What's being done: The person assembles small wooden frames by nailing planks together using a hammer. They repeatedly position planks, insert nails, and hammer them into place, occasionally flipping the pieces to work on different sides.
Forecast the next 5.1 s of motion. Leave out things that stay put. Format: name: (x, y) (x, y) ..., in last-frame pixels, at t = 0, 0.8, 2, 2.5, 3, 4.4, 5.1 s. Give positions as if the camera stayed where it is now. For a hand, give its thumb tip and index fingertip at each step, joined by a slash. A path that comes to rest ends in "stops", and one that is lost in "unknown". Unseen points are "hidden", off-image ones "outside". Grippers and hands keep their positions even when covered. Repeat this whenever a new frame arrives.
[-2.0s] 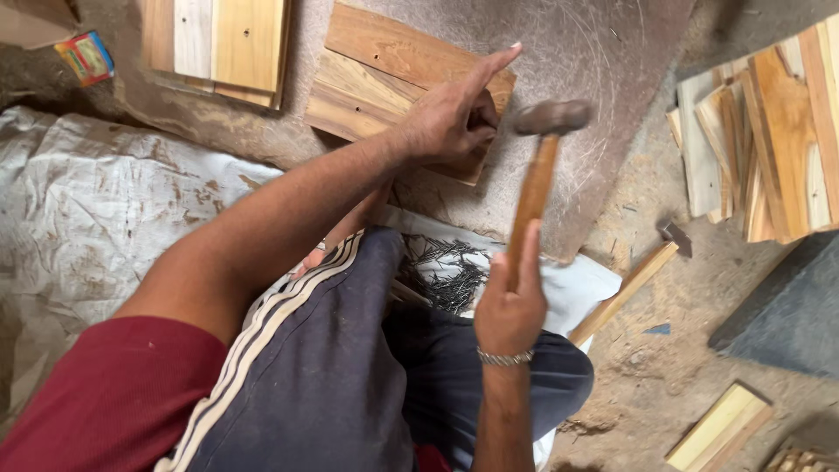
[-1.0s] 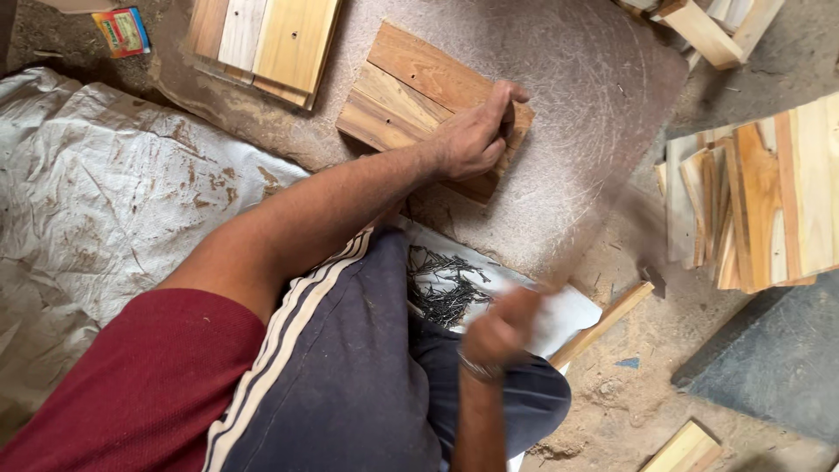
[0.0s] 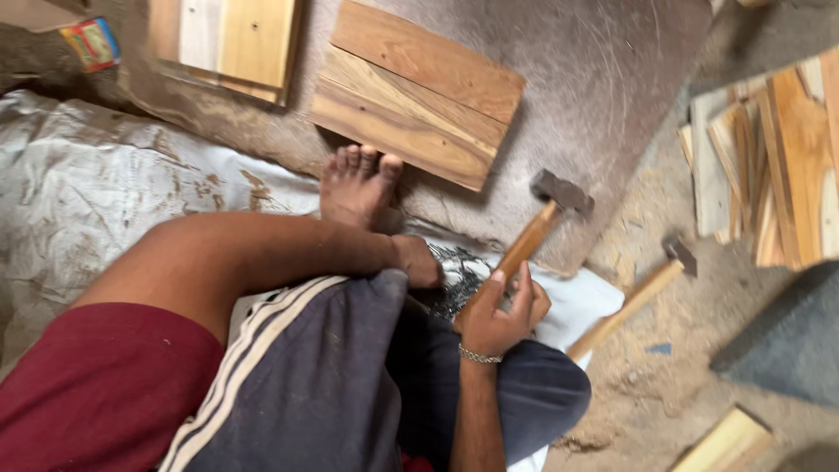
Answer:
ball-peen hammer with wooden handle: (532, 236) (546, 223) (546, 223) (546, 223) (530, 240) (528, 196) (714, 206)
wooden box with plank bottom: (417, 94) (417, 94) (417, 94) (417, 94) (417, 94) (405, 83) (400, 76)
left hand: (427, 283)/(428, 280) (428, 285)/(433, 285) (473, 144)/(474, 143) (486, 135)/(492, 122) (488, 128)/(499, 122) (485, 134)/(514, 53) (478, 95)/(501, 43)
right hand: (502, 269)/(526, 258) (501, 198)/(523, 180) (511, 270)/(540, 262) (481, 143)/(485, 125) (485, 272)/(521, 266) (497, 268)/(532, 234) (614, 292)/(678, 267)

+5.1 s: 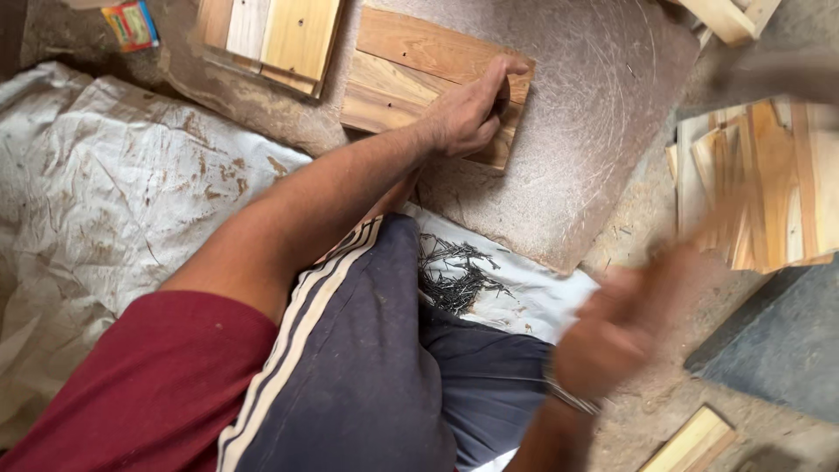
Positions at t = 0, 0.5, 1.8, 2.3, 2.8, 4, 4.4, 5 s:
ball-peen hammer with wooden handle: (714, 210) (568, 212) (560, 142) (499, 266) (493, 269) (520, 161) (520, 165) (520, 171)
wooden box with plank bottom: (433, 87) (435, 86) (495, 73) (500, 110) hidden (550, 91) (550, 88) (564, 73)
left hand: (496, 110)/(521, 66) (496, 95)/(502, 59) (455, 78)/(429, 76) (526, 99)/(548, 46) unknown
right hand: (619, 287)/(674, 266) (516, 263)/(559, 242) (533, 174)/(572, 157) (473, 305)/(506, 284) (464, 307)/(499, 286) (501, 244)/(538, 203) (809, 300)/outside (504, 252)/(536, 218)

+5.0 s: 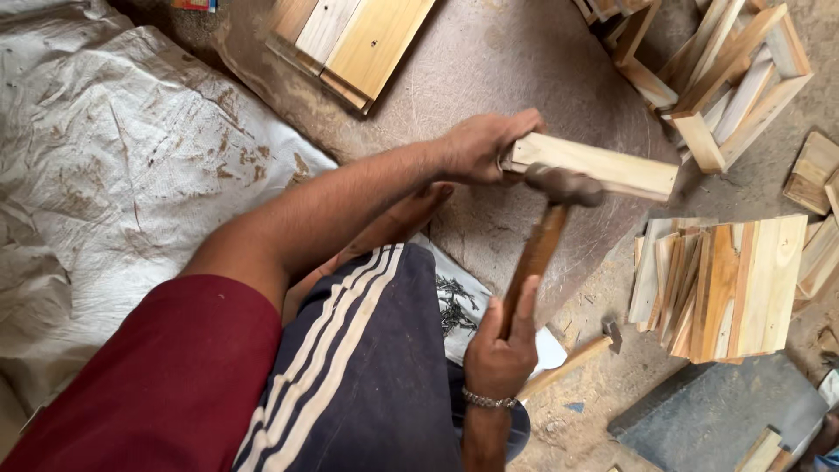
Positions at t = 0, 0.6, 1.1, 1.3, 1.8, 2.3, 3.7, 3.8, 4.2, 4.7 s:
ball-peen hammer with wooden handle: (543, 243) (546, 239) (721, 336) (776, 433) (579, 311) (528, 314) (520, 317) (522, 317) (511, 323) (511, 323)
wooden box with plank bottom: (593, 168) (599, 165) (598, 162) (600, 163) (590, 136) (522, 170) (503, 192) stops
left hand: (525, 173)/(535, 141) (531, 173)/(540, 135) (528, 173)/(538, 137) (526, 175)/(539, 139) (525, 152)/(539, 106) (499, 134)/(497, 106) (528, 226)/(530, 216) (480, 312)/(488, 305) (445, 279)/(459, 264) (431, 226)/(444, 212)
right hand: (503, 306)/(539, 283) (497, 300)/(539, 277) (580, 361)/(609, 358) (659, 378)/(655, 389) (531, 336)/(574, 329) (505, 334)/(531, 320) (484, 333)/(518, 331) (498, 332)/(529, 332) (554, 191)/(560, 174) (522, 140)/(525, 138)

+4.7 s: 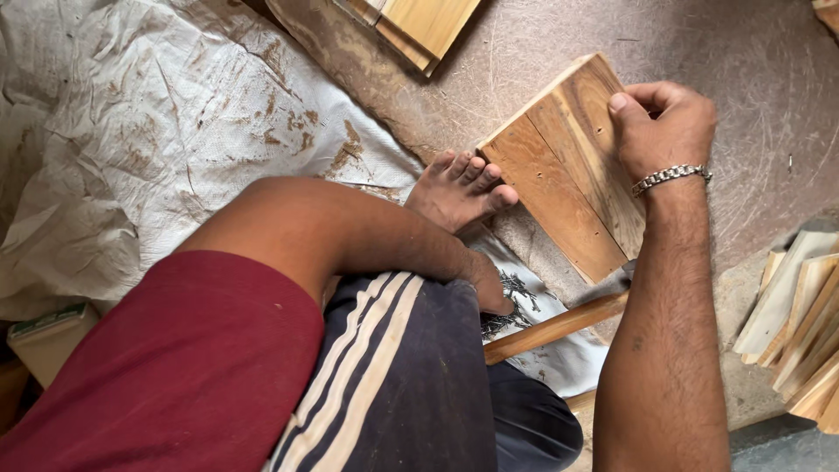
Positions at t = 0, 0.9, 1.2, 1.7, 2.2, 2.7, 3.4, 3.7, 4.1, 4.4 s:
ball-peen hammer with wooden handle: (566, 324) (566, 324) (566, 324) (566, 324) (566, 324) (566, 324) (590, 319) (654, 309) (694, 179) (698, 174)
left hand: (488, 197)/(502, 185) (478, 225)/(500, 186) (483, 219)/(500, 185) (498, 220)/(508, 189) (575, 151)/(590, 144) (614, 85)/(618, 72) (606, 90)/(602, 83) (602, 85)/(628, 60) (604, 82)/outside (607, 81)/(636, 2)
right hand: (619, 100)/(623, 96) (600, 120)/(614, 97) (599, 120)/(610, 98) (599, 119)/(616, 96) (593, 121)/(610, 101) (591, 124)/(627, 106) (552, 339)/(551, 314) (569, 329)/(629, 318) (588, 247)/(665, 218) (598, 251)/(669, 222)

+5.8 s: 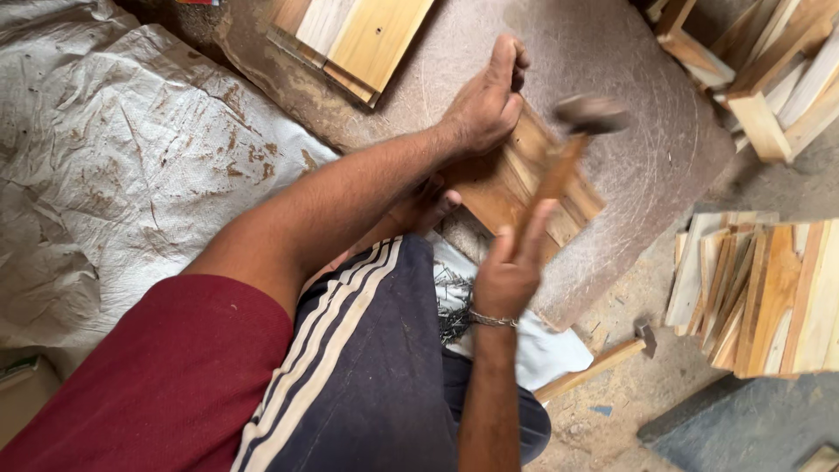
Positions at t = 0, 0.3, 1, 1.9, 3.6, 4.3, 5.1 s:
ball-peen hammer with wooden handle: (558, 177) (603, 256) (523, 272) (515, 275) (507, 258) (505, 256) (514, 262)
wooden box with plank bottom: (516, 181) (517, 183) (601, 135) (516, 84) hidden hidden hidden
open rectangular wooden frame: hidden (805, 71) (805, 71) (805, 71) (805, 71) (802, 67) (551, 112)
left hand: (508, 89)/(521, 65) (508, 91)/(517, 58) (575, 134)/(617, 75) (447, 146)/(461, 140) unknown
right hand: (518, 231)/(575, 210) (532, 288)/(599, 287) (479, 293)/(524, 283) (475, 286)/(508, 278) (464, 266)/(494, 262) (461, 272)/(489, 264) (476, 270)/(505, 261)

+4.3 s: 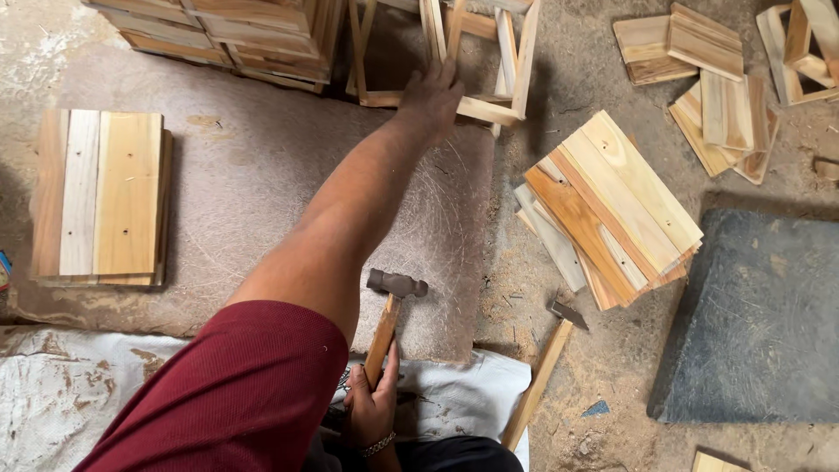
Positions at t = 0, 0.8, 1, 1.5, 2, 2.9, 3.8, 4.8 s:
ball-peen hammer with wooden handle: (384, 328) (391, 329) (392, 327) (392, 332) (391, 335) (393, 331) (493, 322) (401, 289)
open rectangular wooden frame: (490, 55) (312, 201) (314, 199) (296, 211) (300, 209) (312, 214) (298, 244) (301, 245)
left hand: (448, 112)/(456, 89) (254, 240)/(240, 220) (276, 203)/(262, 200) (280, 274)/(287, 253) (277, 262)/(282, 246) (277, 165)/(271, 164) (318, 239)/(311, 225) (284, 264)/(269, 182)
right hand: (358, 366)/(393, 340) (367, 356)/(399, 329) (368, 355)/(402, 328) (370, 355)/(404, 328) (369, 355)/(403, 328) (371, 356)/(408, 327) (409, 378)/(463, 338) (389, 345)/(413, 288)

